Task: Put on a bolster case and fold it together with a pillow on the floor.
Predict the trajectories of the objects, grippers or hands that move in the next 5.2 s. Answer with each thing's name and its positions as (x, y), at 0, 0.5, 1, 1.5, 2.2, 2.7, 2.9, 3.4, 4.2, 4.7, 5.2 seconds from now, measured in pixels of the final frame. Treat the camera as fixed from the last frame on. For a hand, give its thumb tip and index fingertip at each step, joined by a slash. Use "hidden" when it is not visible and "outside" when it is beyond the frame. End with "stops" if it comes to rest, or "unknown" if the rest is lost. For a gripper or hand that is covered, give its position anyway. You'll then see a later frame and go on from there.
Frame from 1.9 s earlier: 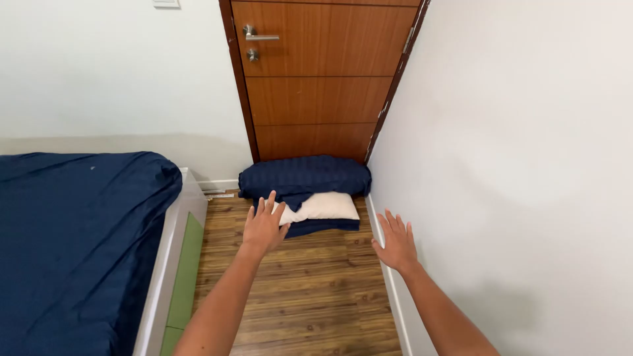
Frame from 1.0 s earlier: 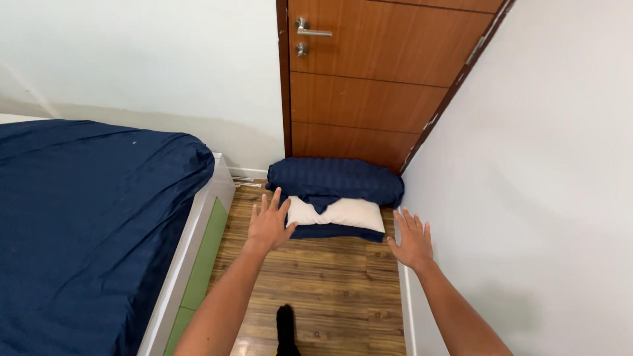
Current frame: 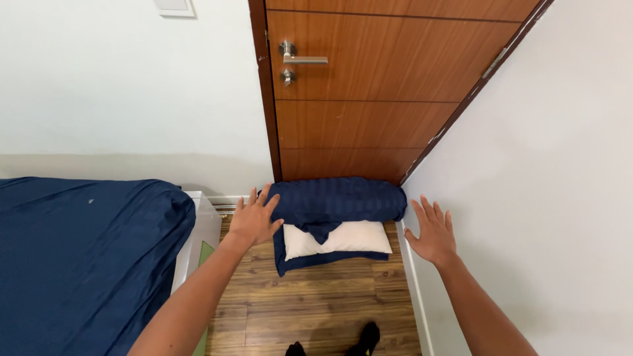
bolster in navy striped case: (334, 200) (334, 200) (334, 200) (334, 200) (334, 200) (339, 188) (337, 189) (332, 184) (242, 268) (178, 311) (102, 264)
left hand: (280, 222)/(276, 195) (303, 200)/(292, 178) (321, 214)/(305, 196) (321, 229)/(309, 214) (323, 211)/(319, 186) (318, 195)/(321, 184) (317, 192)/(320, 182) (306, 197)/(308, 184) (203, 326)/(195, 309) outside (13, 344)/outside
right hand: (407, 231)/(414, 199) (406, 197)/(407, 170) (395, 194)/(393, 169) (380, 215)/(380, 194) (360, 212)/(360, 185) (371, 197)/(364, 182) (377, 192)/(368, 176) (383, 181)/(368, 166) (306, 240)/(282, 236) (219, 278)/(187, 278) (145, 219)/(106, 218)

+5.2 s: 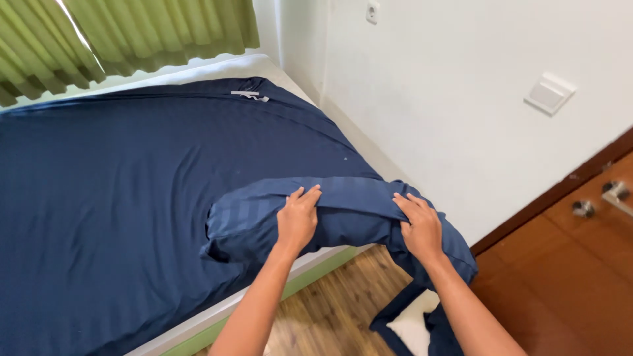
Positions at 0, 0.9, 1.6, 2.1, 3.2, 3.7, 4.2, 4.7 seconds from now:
bolster in navy striped case: (346, 211) (327, 158) (317, 151) stops
left hand: (313, 205)/(318, 192) (298, 137)/(302, 127) (298, 145)/(297, 129) (306, 143)/(306, 127) (324, 183)/(322, 162) (269, 181)/(265, 162) (241, 168)/(236, 151) (263, 149)/(260, 134)
right hand: (406, 219)/(395, 200) (366, 145)/(359, 130) (361, 165)/(365, 147) (381, 167)/(387, 149) (419, 210)/(430, 187) (370, 189)/(377, 166) (339, 174)/(346, 153) (350, 167)/(357, 149)

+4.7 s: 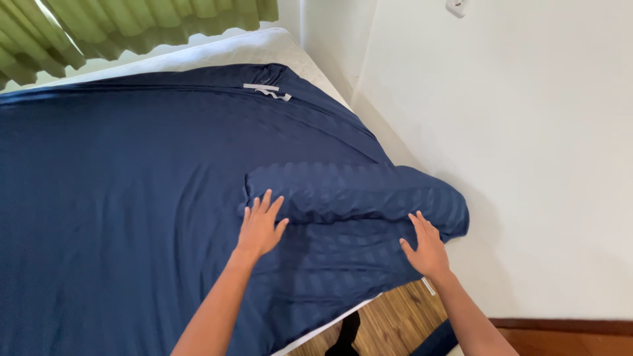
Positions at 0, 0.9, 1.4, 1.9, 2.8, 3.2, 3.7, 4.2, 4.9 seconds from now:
bolster in navy striped case: (356, 194) (356, 194) (349, 180) (357, 174) (334, 201) (322, 208) (326, 209) (342, 210) (359, 217)
left hand: (286, 221)/(280, 196) (378, 181)/(378, 163) (408, 184)/(411, 159) (386, 166)/(390, 158) (322, 194)/(329, 184) (353, 239)/(362, 198) (353, 220)/(379, 198) (377, 228)/(405, 207) (444, 226)/(447, 217)
right hand: (402, 241)/(411, 215) (418, 195)/(416, 177) (416, 179)/(413, 174) (406, 168)/(406, 159) (411, 241)/(407, 207) (369, 239)/(359, 211) (435, 235)/(438, 213) (458, 217)/(452, 203) (493, 216)/(489, 203)

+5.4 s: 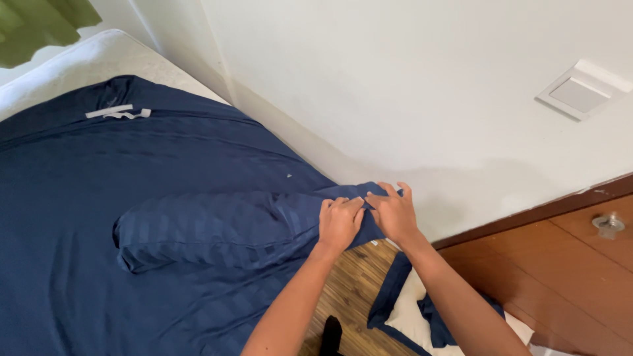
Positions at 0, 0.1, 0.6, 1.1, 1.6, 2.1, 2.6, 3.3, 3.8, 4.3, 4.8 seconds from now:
bolster in navy striped case: (262, 227) (258, 224) (252, 222) (265, 219) (265, 219) (265, 219) (265, 219) (265, 219) (244, 213) (238, 245) (256, 243)
left hand: (362, 211)/(363, 202) (359, 212)/(355, 197) (344, 214)/(341, 199) (264, 228)/(254, 206) (184, 267)/(168, 245) (133, 297)/(115, 276) (122, 304)/(110, 286) (116, 310)/(102, 293) (112, 310)/(98, 295) (128, 302)/(112, 268) (125, 300)/(125, 283)
right hand: (374, 211)/(368, 198) (381, 206)/(373, 192) (394, 198)/(386, 184) (339, 208)/(336, 183) (280, 230)/(272, 201) (233, 244)/(222, 216) (219, 245)/(207, 218) (161, 246)/(149, 218) (159, 238)/(149, 229) (172, 273)/(149, 267) (269, 280)/(256, 240)

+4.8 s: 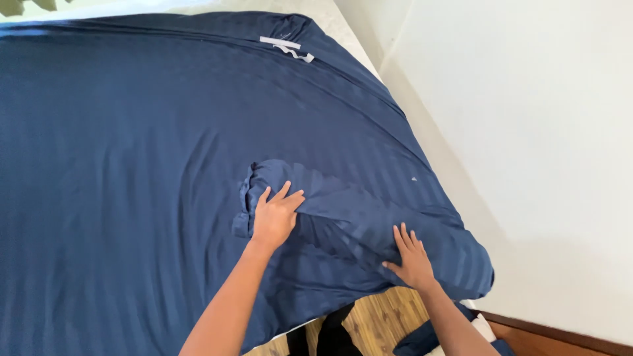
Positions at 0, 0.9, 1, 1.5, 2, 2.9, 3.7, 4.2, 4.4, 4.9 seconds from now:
bolster in navy striped case: (366, 225) (306, 174) (304, 182) (322, 187) (336, 186) (332, 199) (333, 194) (331, 191) (329, 190) (325, 197)
left hand: (293, 212)/(302, 199) (221, 213)/(227, 196) (236, 216)/(241, 197) (300, 205)/(308, 188) (296, 250)/(296, 205) (317, 213)/(316, 201) (292, 218)/(290, 210) (301, 224)/(282, 204) (273, 214)/(270, 206) (240, 198)/(238, 188)
right hand: (386, 265)/(394, 224) (363, 183)/(351, 165) (339, 194)/(330, 167) (312, 206)/(296, 172) (346, 191)/(334, 170) (323, 207)/(315, 187) (329, 191)/(322, 175) (319, 188)/(313, 173) (313, 189)/(309, 174) (302, 202)/(298, 190)

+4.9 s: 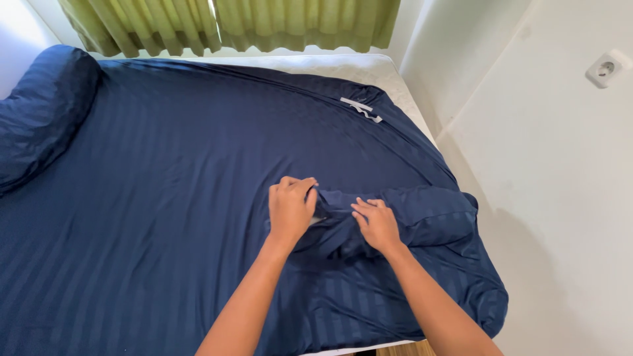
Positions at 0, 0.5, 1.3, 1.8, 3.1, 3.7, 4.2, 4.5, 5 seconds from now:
bolster in navy striped case: (374, 221) (363, 222) (361, 219) (372, 222) (382, 220) (392, 221) stops
left hand: (314, 191)/(315, 182) (325, 194)/(326, 186) (319, 211)/(315, 204) (343, 217)/(345, 212) (316, 211)/(315, 207) (348, 214)/(349, 210) (366, 209)/(369, 207) (370, 216)/(368, 202) (361, 219)/(362, 208)
right hand: (355, 215)/(353, 204) (319, 205)/(323, 190) (356, 189)/(355, 181) (347, 225)/(346, 210) (388, 210)/(386, 208) (376, 234)/(382, 209) (371, 220)/(373, 212) (377, 210)/(378, 211) (367, 216)/(367, 214)

